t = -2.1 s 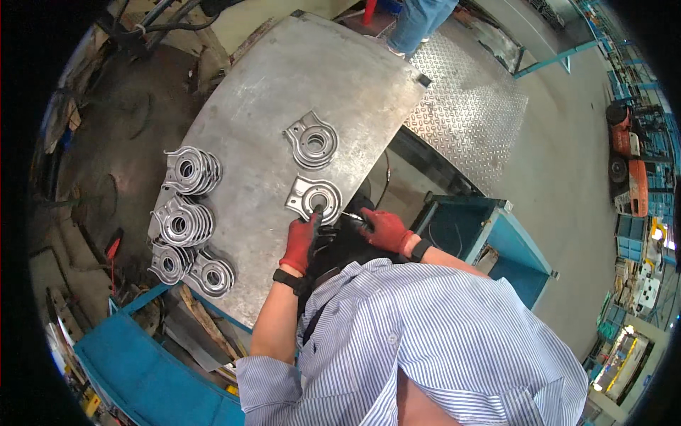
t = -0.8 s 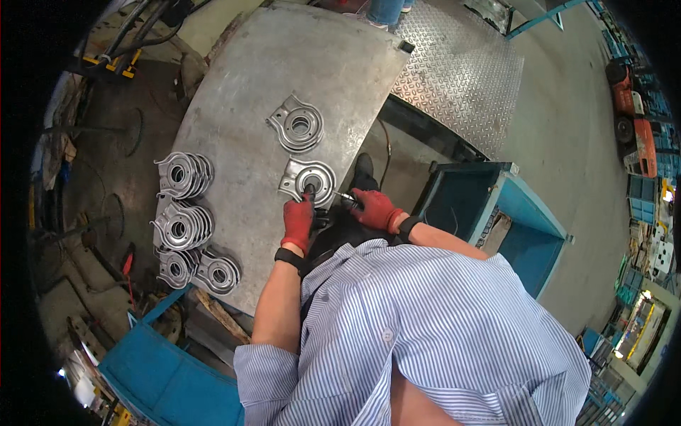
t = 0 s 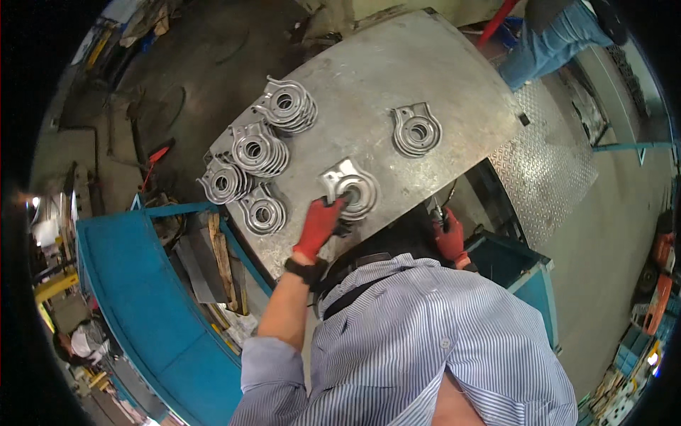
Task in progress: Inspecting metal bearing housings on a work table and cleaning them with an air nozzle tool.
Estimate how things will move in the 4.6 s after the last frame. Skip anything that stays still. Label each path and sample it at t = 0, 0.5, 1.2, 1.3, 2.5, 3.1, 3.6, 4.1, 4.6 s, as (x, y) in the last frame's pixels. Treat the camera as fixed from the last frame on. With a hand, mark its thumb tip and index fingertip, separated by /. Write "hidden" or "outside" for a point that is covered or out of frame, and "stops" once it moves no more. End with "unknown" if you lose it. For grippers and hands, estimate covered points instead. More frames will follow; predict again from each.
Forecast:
air nozzle tool: (438, 214) (433, 215) (455, 214) (455, 213) (410, 215) (408, 218) (408, 216) (409, 215) (436, 210)
metal bearing housing: (352, 192) (257, 213) (262, 210) stops
metal bearing housing: (416, 130) (416, 130) (410, 131) (410, 131) (382, 186) (384, 184) (382, 185) (384, 184) (346, 194)
left hand: (344, 197)/(342, 208) (247, 219)/(239, 230) (396, 131)/(383, 130) (395, 132)/(384, 131) (379, 191)/(358, 187) (380, 190)/(361, 184) (379, 191)/(362, 183) (381, 192)/(362, 187) (341, 201)/(323, 200)
right hand: (433, 222)/(441, 210) (428, 222)/(437, 209) (449, 221)/(461, 211) (449, 221)/(462, 211) (410, 227)/(416, 213) (405, 228)/(412, 211) (405, 227)/(411, 212) (407, 226)/(412, 212) (429, 218)/(435, 205)

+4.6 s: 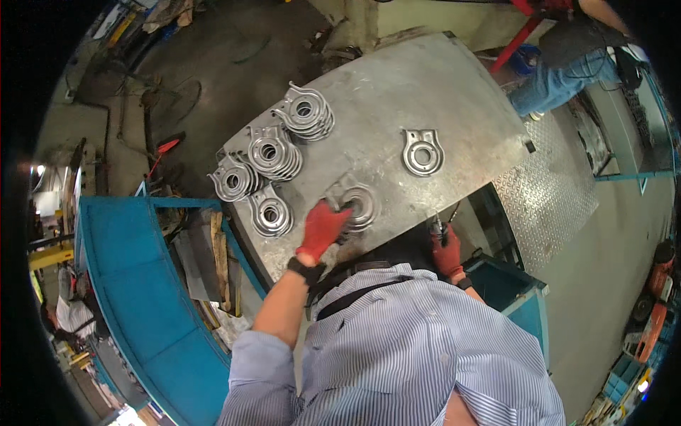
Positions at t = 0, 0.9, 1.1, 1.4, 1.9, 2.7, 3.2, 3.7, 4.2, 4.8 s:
air nozzle tool: (439, 229) (444, 233) (451, 234) (455, 235) (434, 231) (430, 227) (428, 228) (446, 226) (445, 233) (495, 221)
metal bearing housing: (354, 206) (262, 213) stops
metal bearing housing: (422, 153) (422, 153) (422, 153) (415, 160) (416, 192) (417, 192) (418, 192) (416, 193) (314, 196) (314, 196)
left hand: (349, 211)/(331, 208) (338, 191)/(324, 184) (397, 170)/(380, 168) (400, 164)/(388, 160) (407, 196)/(386, 197) (410, 195)/(390, 192) (411, 196)/(391, 195) (413, 199)/(393, 198) (308, 189)/(287, 187) outside
right hand: (431, 236)/(439, 224) (439, 241)/(451, 227) (445, 241)/(458, 229) (450, 244)/(460, 235) (430, 242)/(437, 233) (425, 237)/(432, 229) (425, 238)/(433, 226) (438, 233)/(448, 222) (441, 240)/(448, 232) (491, 226)/(495, 222)

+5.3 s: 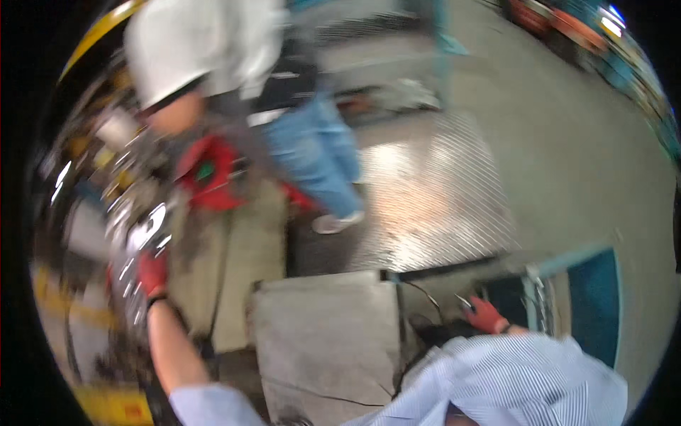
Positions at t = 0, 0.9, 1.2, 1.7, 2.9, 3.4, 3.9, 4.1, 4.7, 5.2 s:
air nozzle tool: (466, 305) (462, 309) (456, 318) (443, 330) (414, 386) (415, 401) stops
metal bearing housing: hidden (145, 251) (254, 349) (340, 393) (361, 408) (385, 405) stops
left hand: (160, 257)/(148, 253) (156, 260)/(149, 261) (238, 369)/(237, 356) (341, 401)/(334, 396) (360, 417)/(366, 417) (384, 413)/(391, 415) (384, 412)/(385, 417) stops
right hand: (465, 312)/(469, 302) (461, 317)/(463, 308) (452, 325)/(452, 318) (440, 338)/(439, 332) (420, 393)/(411, 380) (423, 407)/(417, 395) stops

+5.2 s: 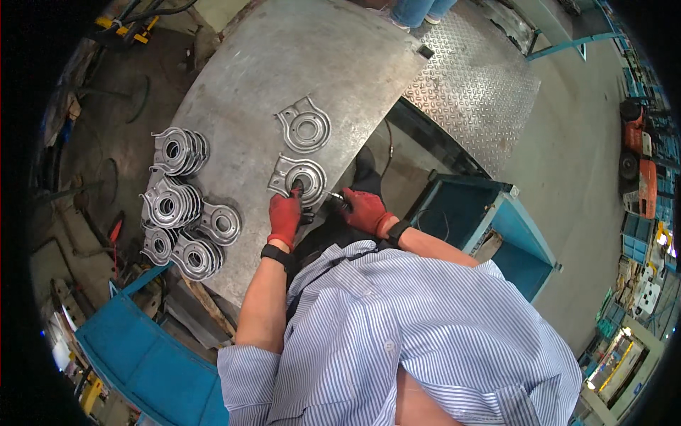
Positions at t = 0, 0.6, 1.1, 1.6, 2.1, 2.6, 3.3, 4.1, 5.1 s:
air nozzle tool: (340, 198) (355, 192) (359, 190) (382, 179) (367, 175) (362, 172) (369, 168) (377, 167) (358, 178)
metal bearing housing: (220, 222) (220, 222) (220, 222) (220, 222) (220, 222) (220, 222) (231, 210) hidden hidden
metal bearing housing: (300, 180) (295, 187) (191, 246) (235, 209) (236, 209) (240, 209) (270, 203) (221, 213) (231, 212)
metal bearing housing: (304, 127) (304, 127) (304, 127) (304, 127) (304, 127) (304, 127) (304, 127) (304, 127) (320, 149)
left hand: (297, 186)/(287, 198) (287, 195)/(281, 201) (202, 226)/(190, 235) (260, 216)/(230, 210) (265, 219)/(249, 208) (236, 225)/(232, 238) (257, 212)/(246, 210) (250, 200)/(235, 198) (314, 158)/(294, 166)
right hand: (342, 212)/(343, 193) (349, 202)/(352, 185) (358, 201)/(361, 181) (377, 191)/(385, 170) (363, 184)/(367, 165) (358, 184)/(361, 162) (363, 178)/(367, 160) (373, 179)/(379, 158) (362, 189)/(365, 174)

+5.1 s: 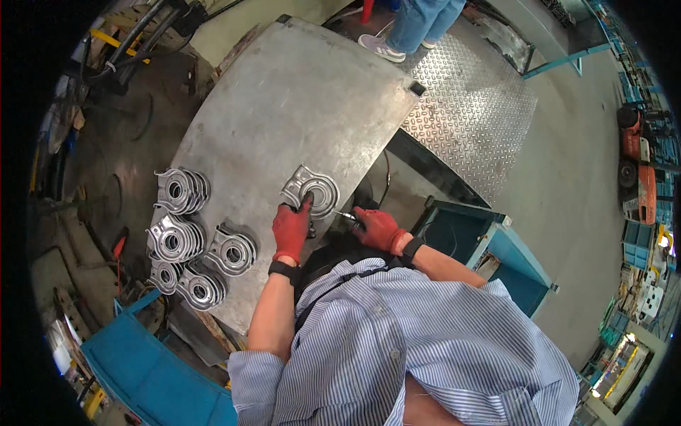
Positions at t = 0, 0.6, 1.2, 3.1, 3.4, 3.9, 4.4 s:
air nozzle tool: (351, 219) (348, 216) (346, 221) (361, 204) (399, 192) (446, 191) (447, 190)
metal bearing housing: (314, 193) (314, 193) (313, 192) (228, 255) stops
left hand: (309, 201)/(291, 208) (311, 200)/(294, 200) (311, 199)/(292, 201) (225, 221)/(209, 224) (215, 32)/(193, 35) unknown
right hand: (354, 230)/(358, 215) (347, 230)/(351, 215) (345, 233)/(349, 215) (365, 214)/(371, 198) (394, 201)/(399, 191) (439, 193)/(445, 191) (441, 192)/(447, 190)

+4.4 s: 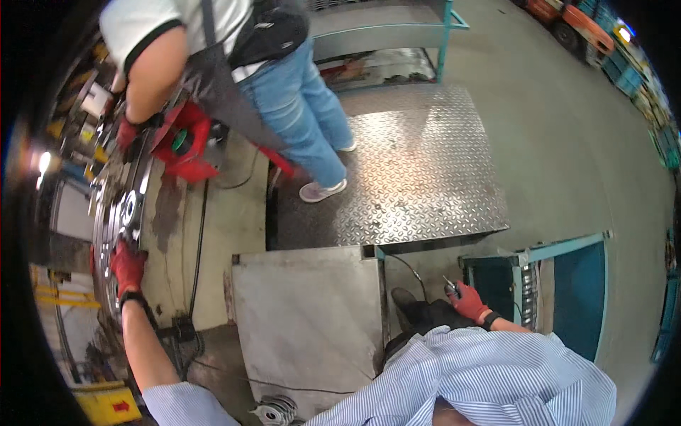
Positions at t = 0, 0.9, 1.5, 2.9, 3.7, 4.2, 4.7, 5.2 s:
air nozzle tool: (452, 288) (425, 280) (410, 306) (398, 380) (396, 378) (397, 380) (396, 381) (405, 362)
metal bearing housing: (126, 236) (270, 351) (327, 362) (361, 388) (361, 385) (360, 386) (360, 385) (352, 406)
left hand: (141, 260)/(118, 237) (257, 362)/(256, 353) (348, 379)/(349, 376) (362, 392)/(359, 397) (363, 389)/(357, 392) (363, 389)/(357, 393) (363, 389)/(357, 393) (353, 413)/(348, 409)
right hand: (449, 294)/(453, 286) (419, 290)/(423, 286) (413, 314)/(410, 305) (403, 386)/(398, 375) (402, 386)/(398, 375) (401, 388)/(397, 377) (401, 388)/(397, 377) (404, 370)/(399, 358)

